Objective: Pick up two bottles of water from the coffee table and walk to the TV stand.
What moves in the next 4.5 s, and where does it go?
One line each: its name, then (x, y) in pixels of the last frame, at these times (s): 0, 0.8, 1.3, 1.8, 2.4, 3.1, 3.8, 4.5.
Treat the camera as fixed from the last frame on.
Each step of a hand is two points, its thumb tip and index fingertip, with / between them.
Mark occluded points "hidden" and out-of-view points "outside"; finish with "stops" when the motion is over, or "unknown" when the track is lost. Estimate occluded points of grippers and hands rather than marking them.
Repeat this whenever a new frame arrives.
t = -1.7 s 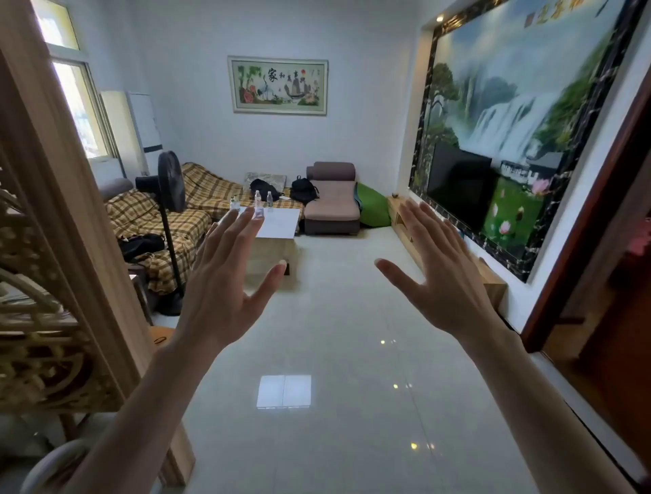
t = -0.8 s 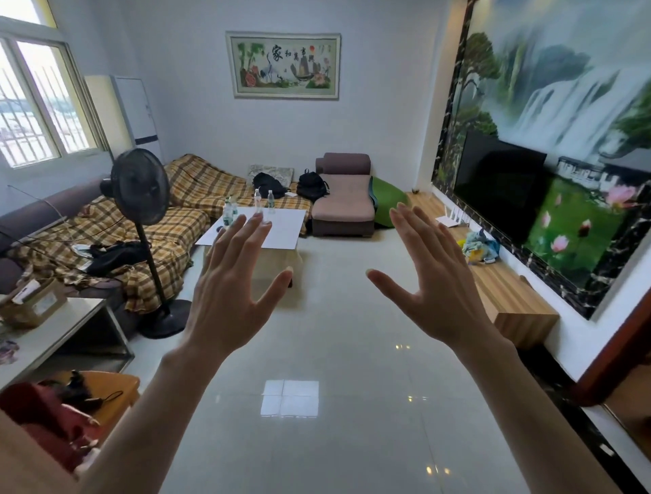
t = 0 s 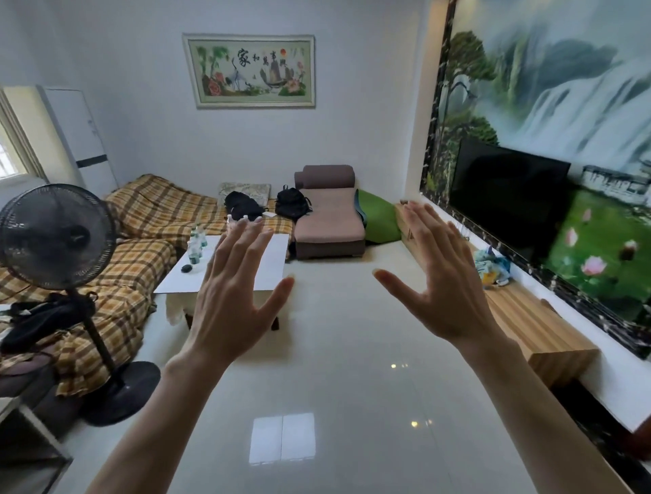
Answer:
left hand: (289, 273)/(266, 228) (328, 191)/(317, 170) (327, 178)/(317, 164) (319, 162)/(312, 151) (322, 158)/(316, 149) (306, 151)/(299, 144) (277, 150)/(270, 144) (253, 156)/(244, 153)
right hand: (378, 268)/(408, 207) (369, 189)/(382, 163) (356, 174)/(366, 153) (343, 158)/(351, 143) (341, 152)/(347, 141) (322, 146)/(324, 137) (290, 145)/(289, 137) (262, 150)/(256, 145)

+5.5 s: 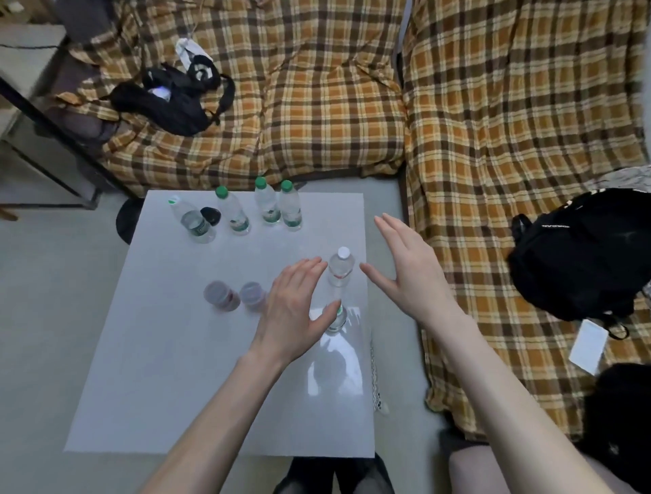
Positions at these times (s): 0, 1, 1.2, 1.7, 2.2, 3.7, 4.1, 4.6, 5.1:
water bottle with white-and-green cap: (337, 317) (335, 314) (333, 309) (294, 317) outside hidden hidden hidden hidden
water bottle with white cap and red label: (341, 267) (348, 274) (356, 276) (345, 275) (179, 391) hidden hidden hidden hidden
left hand: (335, 301)/(322, 265) (337, 313)/(332, 306) (336, 308)/(329, 304) (294, 319)/(286, 312) outside unknown
right hand: (365, 264)/(380, 220) (350, 270)/(354, 260) (356, 271)/(363, 264) (343, 278)/(351, 266) (114, 428)/(135, 406) unknown

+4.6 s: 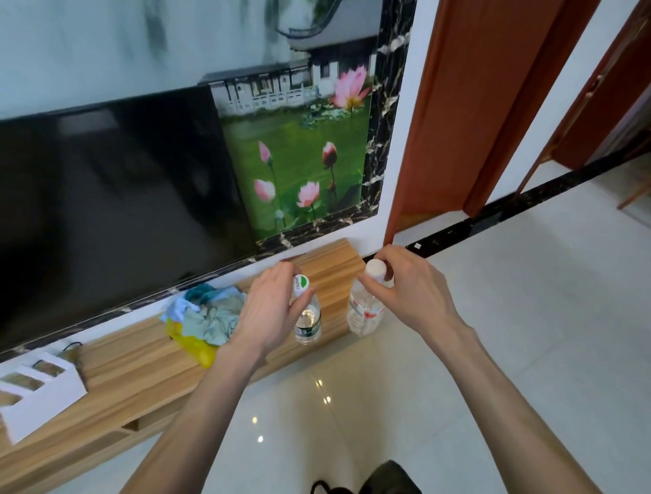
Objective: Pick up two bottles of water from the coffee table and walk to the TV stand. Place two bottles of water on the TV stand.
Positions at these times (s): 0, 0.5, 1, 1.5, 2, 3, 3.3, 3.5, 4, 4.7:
water bottle with white-and-green cap: (306, 312) (314, 254) (317, 221) (293, 226) (290, 247) (282, 265) stops
water bottle with white cap and red label: (367, 299) (360, 230) (348, 192) (315, 204) (306, 234) (292, 253) stops
left hand: (311, 287)/(298, 283) (321, 224)/(310, 223) (319, 198)/(309, 194) (293, 206)/(288, 204) (290, 234)/(286, 231) (280, 256)/(278, 251) (281, 255)/(277, 249) (283, 254)/(275, 247) (282, 227)/(269, 223) (205, 220)/(160, 222)
right hand: (361, 275)/(378, 269) (353, 209)/(364, 205) (340, 178)/(347, 172) (312, 192)/(316, 189) (306, 228)/(304, 223) (292, 247)/(290, 243) (290, 248)/(288, 242) (292, 250)/(288, 241) (295, 219)/(292, 204) (231, 186)/(202, 156)

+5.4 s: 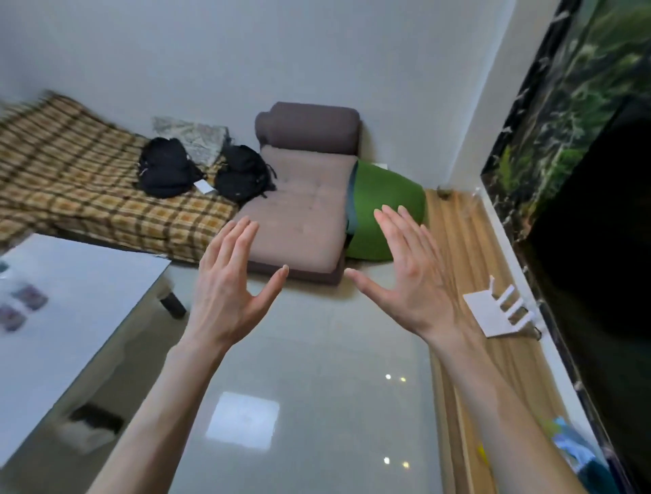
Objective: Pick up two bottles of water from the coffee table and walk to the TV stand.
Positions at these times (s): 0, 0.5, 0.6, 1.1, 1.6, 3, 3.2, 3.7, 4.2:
left hand: (283, 268)/(256, 223) (121, 228)/(82, 200) (104, 218)/(61, 194) (33, 174)/outside outside outside outside outside outside
right hand: (351, 268)/(381, 212) (167, 202)/(183, 160) (147, 189)/(161, 152) (74, 150)/(75, 120) outside outside outside outside outside

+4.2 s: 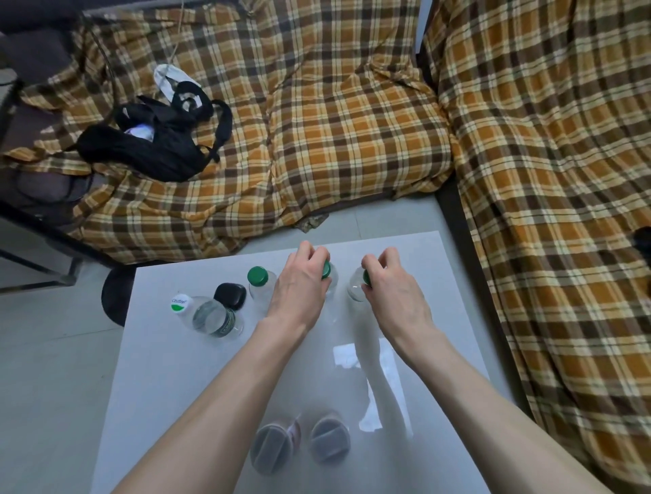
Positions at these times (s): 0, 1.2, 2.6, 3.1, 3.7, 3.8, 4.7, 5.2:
water bottle with green cap: (360, 284) outside hidden hidden hidden hidden hidden hidden

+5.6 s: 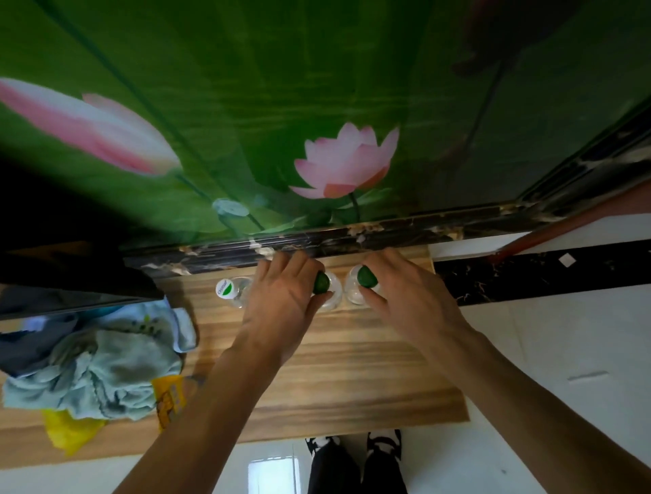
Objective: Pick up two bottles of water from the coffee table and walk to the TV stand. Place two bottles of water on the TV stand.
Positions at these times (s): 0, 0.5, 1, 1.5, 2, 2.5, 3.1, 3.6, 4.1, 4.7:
water bottle with green cap: (328, 289) (317, 285) (316, 285) (307, 291) (307, 291) hidden hidden hidden hidden hidden
water bottle with green cap: (359, 285) (345, 285) (343, 286) (345, 314) hidden hidden hidden hidden hidden hidden
left hand: (326, 293)/(314, 275) (319, 283)/(310, 267) (319, 282)/(310, 262) (293, 329)/(255, 270) unknown
right hand: (361, 291)/(363, 267) (349, 286)/(348, 264) (344, 292)/(345, 260) (356, 324)/(372, 237) unknown

